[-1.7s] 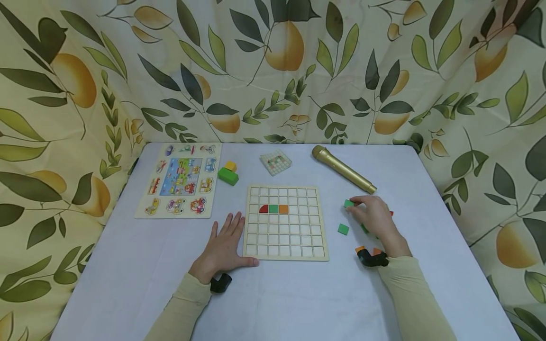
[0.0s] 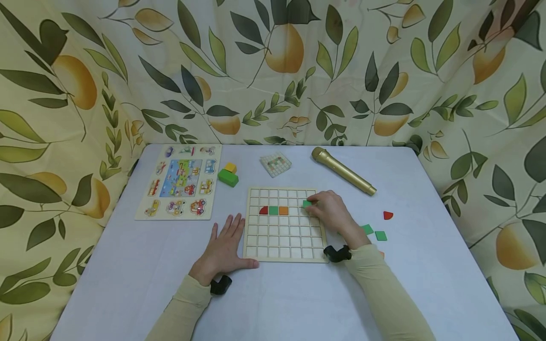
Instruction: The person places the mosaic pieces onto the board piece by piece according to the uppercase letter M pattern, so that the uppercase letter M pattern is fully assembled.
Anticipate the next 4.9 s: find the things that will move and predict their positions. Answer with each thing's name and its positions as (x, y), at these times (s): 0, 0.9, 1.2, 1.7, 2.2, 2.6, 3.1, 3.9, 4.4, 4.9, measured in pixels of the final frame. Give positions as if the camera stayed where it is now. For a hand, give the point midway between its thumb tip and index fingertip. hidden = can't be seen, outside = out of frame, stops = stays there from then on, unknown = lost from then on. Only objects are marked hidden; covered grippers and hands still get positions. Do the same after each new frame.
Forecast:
green square mosaic tile: (306, 204) (295, 208) stops
right hand: (316, 205) (304, 208) (302, 209) (302, 209) (301, 210) (302, 211) (313, 207) (353, 206) (381, 209) (398, 211)

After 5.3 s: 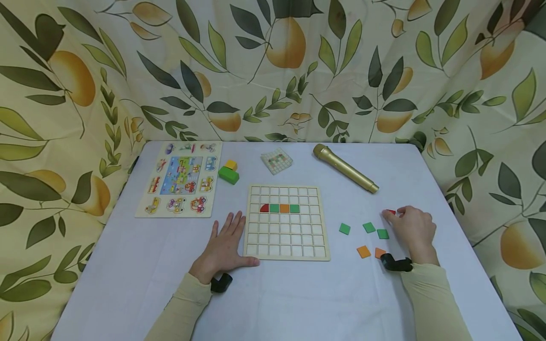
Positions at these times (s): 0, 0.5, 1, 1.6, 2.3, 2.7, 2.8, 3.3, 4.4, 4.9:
red quarter-circle mosaic tile: (391, 211) (389, 212) (388, 211) (387, 210) (377, 205) (364, 202) (360, 201) (340, 200) (309, 204) (305, 206)
right hand: (400, 215) (399, 216) (400, 216) (399, 214) (387, 208) (375, 204) (371, 204) (349, 202) (318, 206) (314, 208)

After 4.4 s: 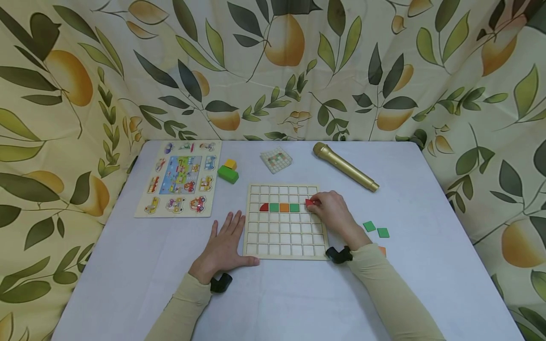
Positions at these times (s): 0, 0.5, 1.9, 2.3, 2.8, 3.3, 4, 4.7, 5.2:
right hand: (318, 205) (314, 207) (315, 208) (323, 206) (335, 209) (348, 218) (354, 226) stops

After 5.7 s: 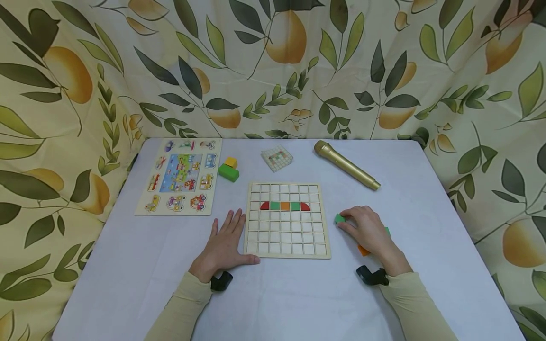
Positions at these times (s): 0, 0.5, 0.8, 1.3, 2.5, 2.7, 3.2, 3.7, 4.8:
green square mosaic tile: (340, 219) (333, 214) (330, 212) (320, 207) (286, 210) (280, 211) (270, 214) (265, 214) (264, 215)
right hand: (349, 220) (343, 215) (338, 213) (328, 209) (294, 211) (289, 213) (279, 215) stops

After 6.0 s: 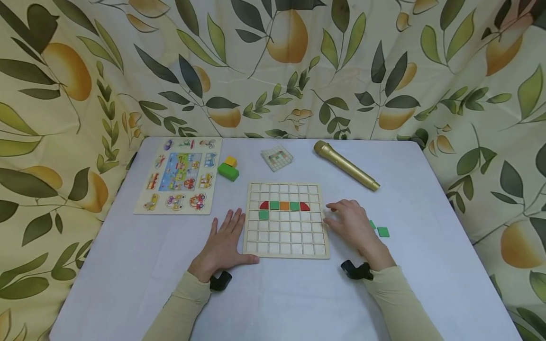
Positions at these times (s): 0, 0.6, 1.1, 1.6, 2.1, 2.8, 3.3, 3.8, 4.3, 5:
green square mosaic tile: (372, 224) (372, 224) (372, 224) (372, 224) (370, 225) (369, 224) (368, 223) (366, 220) (359, 217) (343, 211)
right hand: (336, 213) (360, 215) (373, 219) (378, 223) (379, 227) (379, 226) (378, 225) (376, 221) (370, 218) (353, 213)

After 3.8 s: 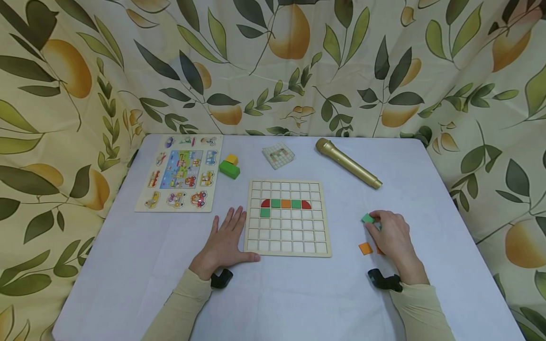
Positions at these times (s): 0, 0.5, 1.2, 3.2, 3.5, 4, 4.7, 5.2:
green square mosaic tile: (368, 219) (361, 216) (345, 210) (292, 210) (287, 210) (279, 211) stops
right hand: (378, 220) (372, 216) (355, 211) (301, 210) (296, 210) (289, 211) stops

